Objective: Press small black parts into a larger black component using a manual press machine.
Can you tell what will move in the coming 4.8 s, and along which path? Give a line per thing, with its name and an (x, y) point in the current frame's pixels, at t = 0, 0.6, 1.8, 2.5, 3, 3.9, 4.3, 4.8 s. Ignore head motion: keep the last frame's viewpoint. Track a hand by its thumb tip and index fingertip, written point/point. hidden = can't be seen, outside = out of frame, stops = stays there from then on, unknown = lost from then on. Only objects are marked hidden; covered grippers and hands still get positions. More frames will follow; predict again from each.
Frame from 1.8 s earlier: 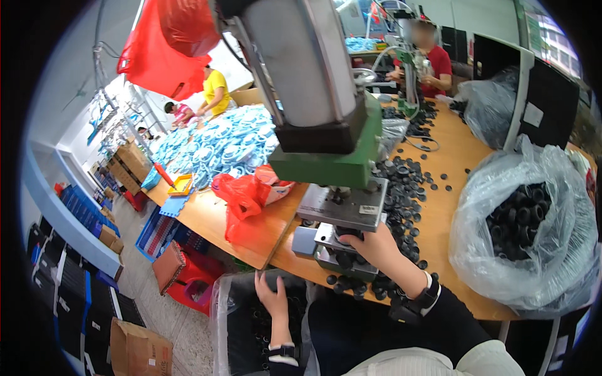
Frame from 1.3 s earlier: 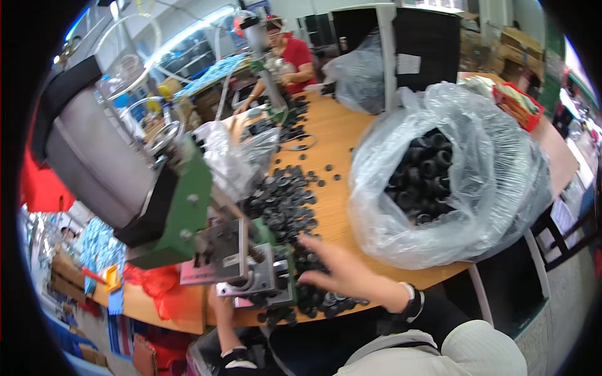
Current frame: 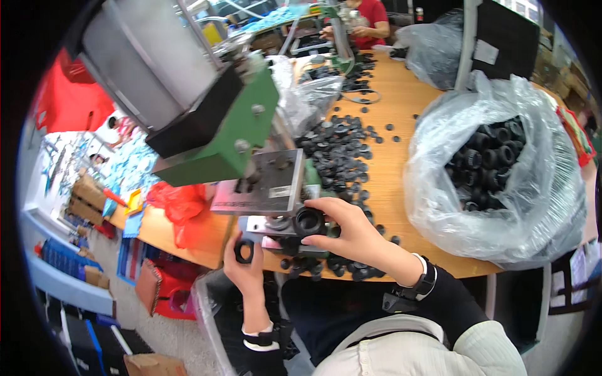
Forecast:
black plastic ring: (245, 251) (232, 283) hidden hidden hidden hidden hidden hidden
black plastic ring: (309, 221) (280, 219) hidden (273, 221) (252, 243) hidden hidden hidden
black plastic ring: hidden hidden (471, 158) (365, 222) (299, 220) hidden hidden hidden
left hand: (253, 241)/(240, 236) (237, 278)/(228, 274) (230, 229)/(226, 218) (291, 214)/(260, 196) (264, 235)/(244, 229) (257, 231)/(253, 221) (233, 224)/(228, 212) (274, 210)/(256, 204)
right hand: (309, 241)/(308, 203) (276, 225)/(277, 206) (465, 168)/(475, 149) (365, 243)/(368, 207) (300, 235)/(300, 203) (449, 205)/(454, 199) (458, 184)/(460, 178) (443, 195)/(453, 172)

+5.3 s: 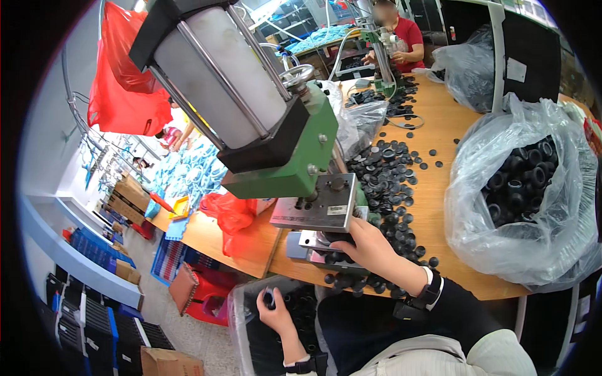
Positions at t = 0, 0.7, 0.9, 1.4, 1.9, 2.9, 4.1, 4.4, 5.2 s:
large clear plastic bag of black rings: (522, 193) (522, 193) (522, 193) (522, 193) (522, 193) (522, 193) (537, 195) (534, 202) (520, 211)
black plastic ring: (339, 237) hidden hidden hidden (312, 254) hidden hidden hidden hidden
black plastic ring: hidden hidden hidden (492, 214) (353, 235) hidden hidden hidden hidden
left hand: (277, 289)/(265, 289) (301, 249)/(301, 241) (298, 250)/(298, 244) (325, 235)/(307, 217) (323, 250)/(304, 243) (292, 250)/(290, 242) (487, 276)/(490, 235) (464, 268)/(464, 246) (446, 244)/(445, 223)
right hand: (336, 247)/(340, 219) (487, 199)/(492, 187) (495, 203)/(502, 194) (483, 230)/(494, 200) (352, 250)/(359, 217) (398, 253)/(414, 213) (535, 169)/(529, 161) (475, 169)/(468, 169) (534, 229)/(547, 200)

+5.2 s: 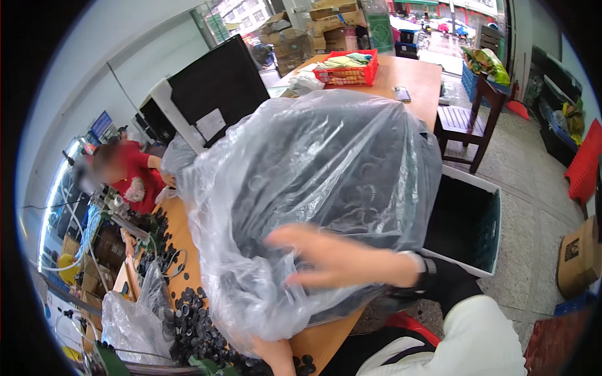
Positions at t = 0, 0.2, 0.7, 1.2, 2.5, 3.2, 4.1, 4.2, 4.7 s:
large clear plastic bag of black rings: (310, 216) (303, 221) (304, 217) (296, 220) (267, 259) (255, 260) (242, 290) (242, 290) (245, 296)
left hand: (281, 328)/(262, 318) (273, 335)/(259, 326) (264, 343)/(254, 337) (279, 363)/(268, 356) (333, 349)/(301, 335) outside outside outside (291, 369)/(248, 369)
right hand: (300, 275)/(284, 237) (439, 195)/(441, 183) (400, 191)/(415, 176) (388, 182)/(402, 165) (257, 289)/(230, 282) (209, 293)/(203, 283) unknown

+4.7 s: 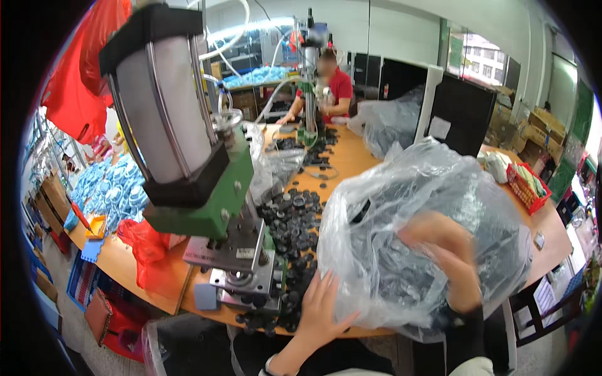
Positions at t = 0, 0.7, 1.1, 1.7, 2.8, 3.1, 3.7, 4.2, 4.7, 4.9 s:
large clear plastic bag of black rings: (419, 240) (431, 244) (425, 243) stops
black plastic ring: hidden hidden (400, 281) (411, 283) (255, 272) (256, 268) hidden hidden hidden hidden
black plastic ring: hidden hidden hidden hidden hidden hidden (406, 250) (422, 260) (335, 298) (317, 293)
left hand: (359, 310)/(341, 278) (383, 345)/(397, 324) (344, 353)/(349, 328) unknown
right hand: (446, 262)/(435, 255) (499, 317)/(500, 310) (401, 286)/(413, 264) (403, 300)/(414, 271) (253, 284)/(258, 262) (251, 281)/(254, 260) (401, 259)/(409, 255) (422, 263)/(421, 247) (336, 316)/(339, 280) (315, 310)/(320, 279)

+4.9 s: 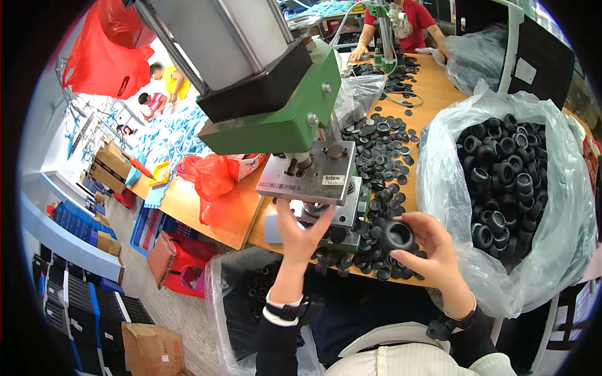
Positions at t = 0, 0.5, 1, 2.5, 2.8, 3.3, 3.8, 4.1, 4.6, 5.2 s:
black plastic ring: hidden (309, 208) (247, 272) hidden hidden hidden hidden hidden hidden hidden
black plastic ring: (397, 235) (345, 206) (319, 211) (314, 204) (275, 230) hidden hidden hidden hidden hidden
black plastic ring: hidden hidden hidden (389, 228) (340, 212) (326, 204) (315, 205) (310, 206) (302, 206) hidden
black plastic ring: hidden hidden hidden hidden hidden hidden (495, 231) (517, 220) (364, 217) (341, 212)
left hand: (318, 209)/(302, 186) (324, 204)/(310, 192) (258, 265)/(230, 252) (331, 197)/(315, 187) (284, 231)/(268, 222) (274, 234)/(265, 220) (273, 224)/(272, 215) (296, 219)/(275, 197) (311, 207)/(295, 199) (283, 225)/(281, 217)
right hand: (393, 255)/(402, 218) (337, 219)/(347, 187) (314, 213)/(318, 193) (394, 248)/(390, 223) (336, 226)/(342, 200) (319, 225)/(327, 188) (488, 245)/(488, 228) (523, 219)/(524, 207) (361, 234)/(371, 199) (422, 200)/(435, 178)

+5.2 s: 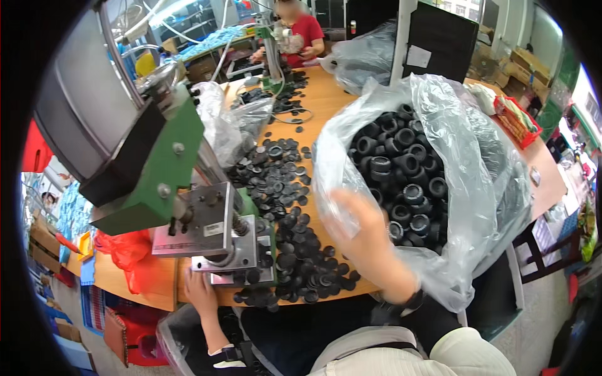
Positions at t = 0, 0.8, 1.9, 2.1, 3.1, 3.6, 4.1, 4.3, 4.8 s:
black plastic ring: (248, 254) (224, 252) hidden hidden hidden hidden hidden hidden hidden
black plastic ring: hidden (288, 240) hidden hidden hidden (231, 245) (217, 250) (212, 259) hidden
black plastic ring: hidden hidden (427, 154) (420, 148) (373, 232) (337, 260) (242, 258) (250, 252) (228, 256)
left hand: (208, 275)/(203, 266) (235, 241)/(210, 234) (209, 276)/(202, 264) (202, 282)/(194, 270) (217, 276)/(206, 264) (245, 230)/(225, 225) (232, 249)/(218, 233) (226, 261)/(211, 242) (201, 296)/(174, 285)
right hand: (325, 221)/(332, 195) (288, 263)/(286, 222) (420, 165)/(429, 144) (418, 159)/(425, 141) (373, 252)/(372, 208) (339, 277)/(337, 235) (248, 275)/(242, 240) (250, 267)/(247, 233) (223, 262)/(218, 247)

